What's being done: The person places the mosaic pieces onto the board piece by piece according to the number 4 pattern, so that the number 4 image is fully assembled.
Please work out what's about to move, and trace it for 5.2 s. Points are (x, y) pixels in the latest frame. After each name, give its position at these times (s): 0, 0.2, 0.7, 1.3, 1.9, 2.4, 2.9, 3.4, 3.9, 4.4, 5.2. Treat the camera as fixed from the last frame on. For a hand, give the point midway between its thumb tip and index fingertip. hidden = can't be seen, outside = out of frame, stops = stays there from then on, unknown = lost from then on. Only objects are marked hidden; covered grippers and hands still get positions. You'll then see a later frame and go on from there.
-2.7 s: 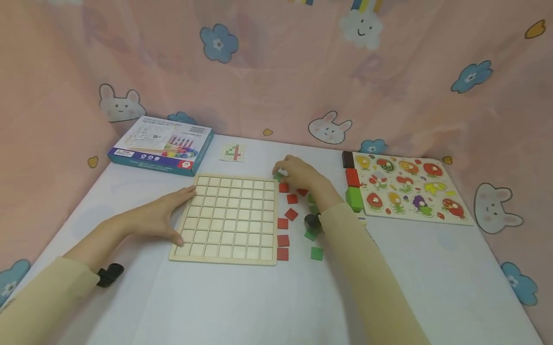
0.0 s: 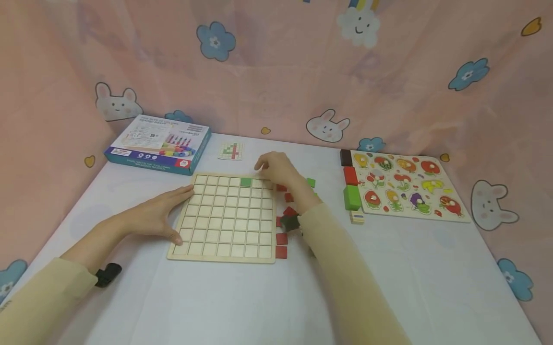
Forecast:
green square mosaic tile: (313, 207) (313, 207) (313, 207) (313, 207) (311, 207) (292, 195) (244, 182) (232, 190) stops
right hand: (259, 171) (283, 167) (314, 172) (317, 201) (313, 209) (295, 196) (245, 180) (233, 188) (232, 188) (262, 169) (316, 180)

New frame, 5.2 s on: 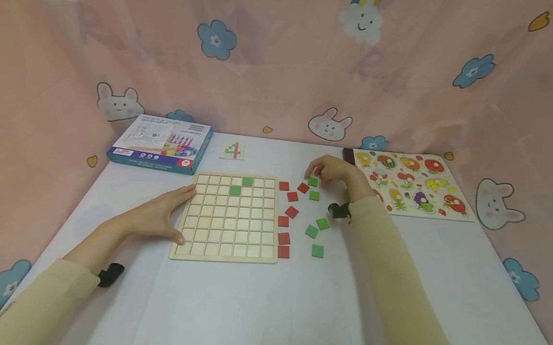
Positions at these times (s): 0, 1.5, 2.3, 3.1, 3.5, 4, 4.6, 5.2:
green square mosaic tile: (313, 181) (241, 182) (221, 199) stops
green square mosaic tile: (314, 196) (314, 196) (314, 196) (314, 196) (314, 196) (312, 194) (312, 192) (271, 185)
right hand: (318, 179) (242, 179) (220, 196) (244, 183) (293, 176) (314, 194) (315, 191) (271, 183)

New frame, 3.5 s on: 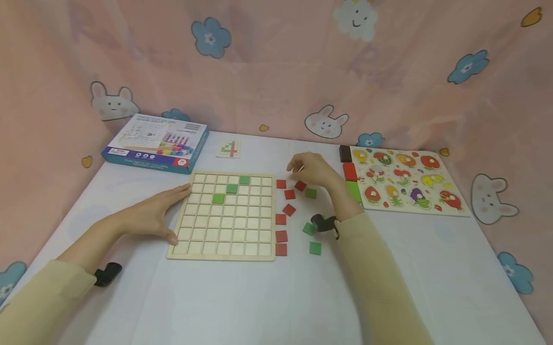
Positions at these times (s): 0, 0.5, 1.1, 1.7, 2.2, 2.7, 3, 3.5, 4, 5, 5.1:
green square mosaic tile: (311, 194) (309, 192) (309, 190) (268, 183) (228, 192) (206, 200) (203, 208) stops
right hand: (290, 174) (311, 192) (312, 189) (268, 182) (229, 189) (207, 197) (201, 205) (201, 205) (225, 189) (309, 223) (311, 226)

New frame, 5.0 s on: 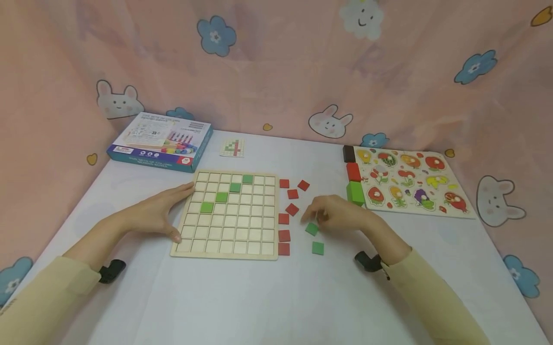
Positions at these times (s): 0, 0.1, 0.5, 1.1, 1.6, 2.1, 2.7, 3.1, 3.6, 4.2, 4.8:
green square mosaic tile: (312, 228) (312, 228) (312, 228) (295, 213) (243, 194) (211, 201) (204, 216) stops
right hand: (312, 223) (313, 226) (313, 231) (295, 216) (244, 193) (211, 200) (204, 213) (204, 217) (210, 210) (288, 193) (322, 223)

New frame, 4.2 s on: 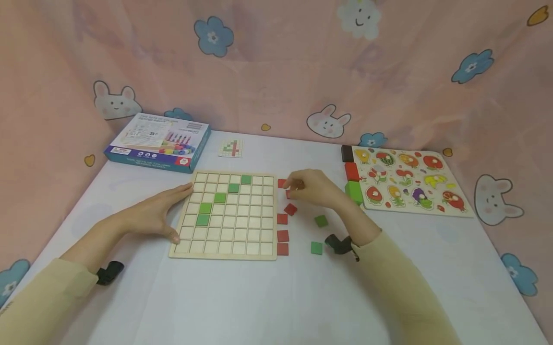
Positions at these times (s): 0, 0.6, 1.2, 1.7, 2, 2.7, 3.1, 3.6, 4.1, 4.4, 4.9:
green square mosaic tile: (321, 221) (321, 221) (313, 214) (275, 200) (248, 200) (215, 216) (215, 221) stops
right hand: (286, 193) (321, 223) (311, 213) (274, 199) (247, 197) (214, 214) (214, 219) (216, 217) (267, 208) (299, 225) (315, 249)

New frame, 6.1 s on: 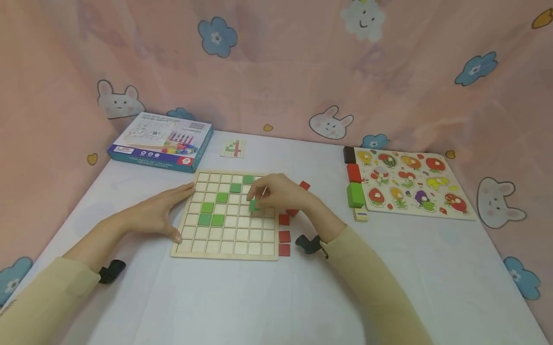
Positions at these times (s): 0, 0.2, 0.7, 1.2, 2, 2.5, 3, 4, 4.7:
green square mosaic tile: (253, 205) (240, 208) (230, 219) stops
red square mosaic tile: (305, 185) (305, 185) (305, 185) (305, 185) (305, 185) (305, 185) (303, 184) (255, 182) (248, 190)
right hand: (254, 205) (240, 206) (230, 215) (231, 218) (292, 171) (304, 187) (304, 187) (255, 179) (247, 186)

